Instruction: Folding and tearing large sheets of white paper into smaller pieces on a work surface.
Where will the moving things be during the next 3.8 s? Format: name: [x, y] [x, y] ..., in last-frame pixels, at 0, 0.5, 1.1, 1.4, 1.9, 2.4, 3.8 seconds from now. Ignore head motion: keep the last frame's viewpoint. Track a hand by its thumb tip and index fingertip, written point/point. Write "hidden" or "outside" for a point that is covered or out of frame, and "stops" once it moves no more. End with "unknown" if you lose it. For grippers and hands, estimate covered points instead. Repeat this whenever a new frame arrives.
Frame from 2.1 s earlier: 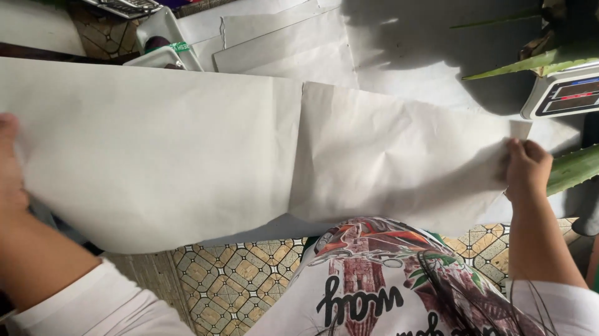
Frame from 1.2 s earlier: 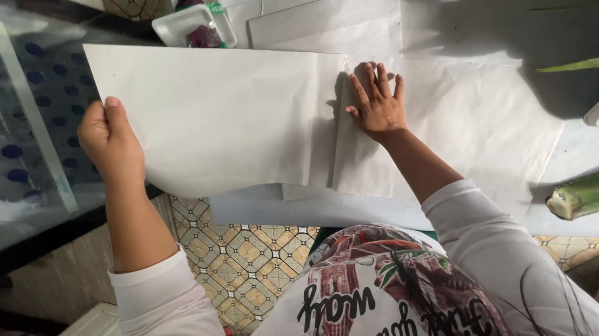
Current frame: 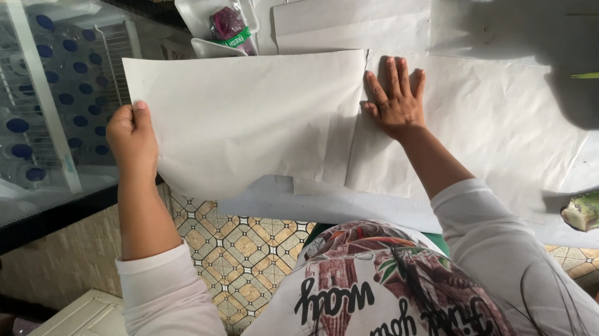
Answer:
large white paper sheet: [459, 131] [463, 129] [464, 128] [467, 126] [468, 128] [462, 126] [519, 178]
large white paper sheet: [248, 121] [253, 122] [257, 138] [253, 140] [250, 142] [249, 143] outside
left hand: [138, 103]/[141, 131] [156, 150]/[159, 152] [173, 184]/[180, 191] [163, 188]/[173, 201] [166, 193]/[176, 204] [147, 171]/[159, 182] [503, 113]/[468, 117]
right hand: [365, 103]/[368, 71] [361, 114]/[364, 81] [363, 114]/[369, 80] [361, 132]/[364, 101] [360, 130]/[363, 100] [362, 171]/[371, 134] [490, 124]/[491, 135]

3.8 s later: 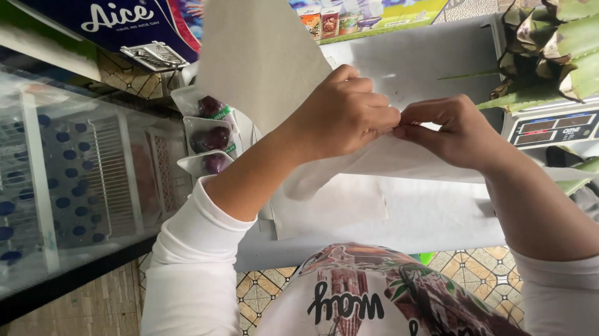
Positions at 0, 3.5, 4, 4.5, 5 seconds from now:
large white paper sheet: [421, 161] hidden hidden [442, 151] [371, 149]
large white paper sheet: [262, 61] [311, 74] [398, 103] [322, 152] [303, 114]
left hand: [394, 120]/[379, 127] [291, 55]/[289, 52] [316, 49]/[317, 62] [308, 123]/[307, 129] [322, 139]/[309, 137]

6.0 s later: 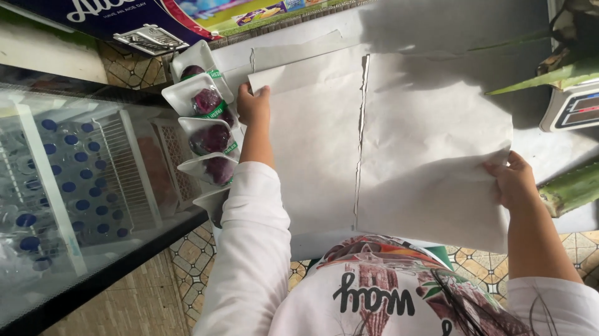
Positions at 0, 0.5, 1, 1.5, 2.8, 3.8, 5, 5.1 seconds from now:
large white paper sheet: [435, 145] [406, 156] [343, 87] stops
folded white paper sheet: [311, 140] [272, 77] [512, 161] hidden hidden hidden hidden outside
left hand: [267, 86]/[253, 89] [143, 10]/outside [342, 156]/[380, 145] [430, 203]/[422, 196] [429, 302]/[410, 268] [202, 163]/[223, 169] [269, 73]/[255, 93] [264, 77]/[245, 99]
right hand: [484, 160]/[492, 154] [450, 149]/[460, 148] [532, 129]/[519, 111] [475, 173]/[470, 184] [457, 253]/[453, 262] [527, 279]/[549, 309] [497, 162]/[497, 161] [506, 143]/[508, 140]

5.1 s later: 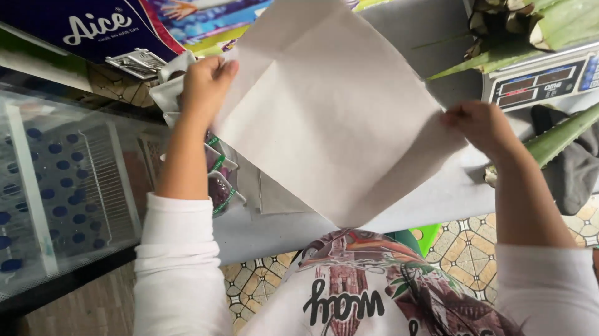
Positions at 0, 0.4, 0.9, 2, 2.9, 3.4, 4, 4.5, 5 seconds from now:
folded white paper sheet: [337, 112] [351, 141] [362, 146] [335, 153] [371, 149] [374, 149] [378, 151] [366, 155] [359, 148]
smudged white paper sheet: hidden hidden hidden hidden [223, 171] [198, 168] [210, 173] [211, 175] [213, 164]
left hand: [236, 67]/[220, 84] [276, 148]/[271, 153] [302, 179]/[298, 187] [362, 163]/[348, 180] [161, 182]/[154, 197] [280, 128]/[269, 105] [303, 121]/[298, 121] [300, 116]/[298, 123] [300, 114]/[297, 117]
right hand: [445, 122]/[447, 121] [435, 147]/[438, 146] [437, 160]/[444, 136] [379, 175]/[381, 165] [469, 156]/[473, 153] [366, 120]/[357, 110] [316, 115]/[310, 109] [304, 116]/[308, 120] [302, 112]/[308, 117]

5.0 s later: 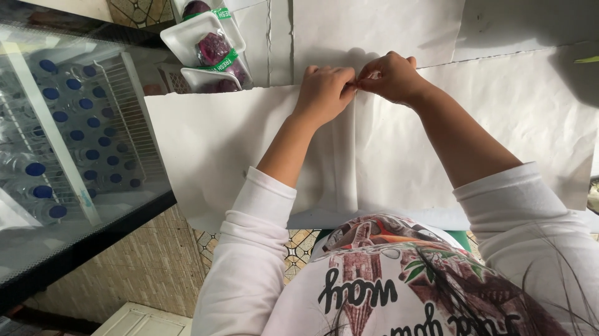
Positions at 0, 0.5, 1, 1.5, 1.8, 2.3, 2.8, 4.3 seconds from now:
folded white paper sheet: [421, 145] [427, 143] [435, 145] [442, 156] [442, 159] [446, 151] [457, 149] [457, 127]
smudged white paper sheet: [239, 145] [224, 149] [227, 147] [276, 168] [281, 175] [276, 174] [270, 178] [248, 175]
left hand: [350, 85]/[346, 91] [344, 97]/[329, 106] [336, 102]/[325, 107] [289, 148]/[256, 140] [281, 153]/[249, 149] [244, 184]/[225, 167] [195, 201]/[185, 188] [158, 212]/[167, 222]
right hand: [354, 84]/[360, 91] [390, 85]/[388, 93] [403, 101]/[399, 88] [467, 95]/[467, 87] [460, 95]/[461, 86] [503, 101]/[496, 96] [516, 86]/[513, 89] [393, 114]/[403, 79]

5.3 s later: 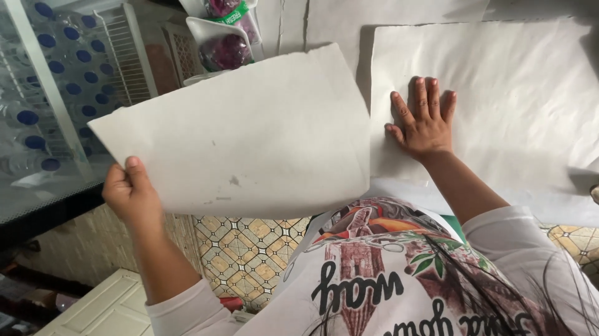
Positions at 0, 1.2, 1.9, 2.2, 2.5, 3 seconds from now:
folded white paper sheet: [482, 107] [489, 105] [507, 111] [507, 115] [536, 127] [573, 105]
smudged white paper sheet: [243, 140] [134, 133] [359, 39] [370, 15] [360, 3] [362, 120]
left hand: [131, 159]/[140, 180] [37, 167]/[29, 159] [407, 115]/[396, 128] [375, 91]/[375, 94] [362, 86]/[348, 89] [425, 192]/[416, 139]
right hand: [387, 127]/[394, 92] [377, 179]/[357, 163] [374, 163]/[368, 166] [379, 173]/[372, 175] [470, 210]/[463, 204] [401, 64]/[403, 73]

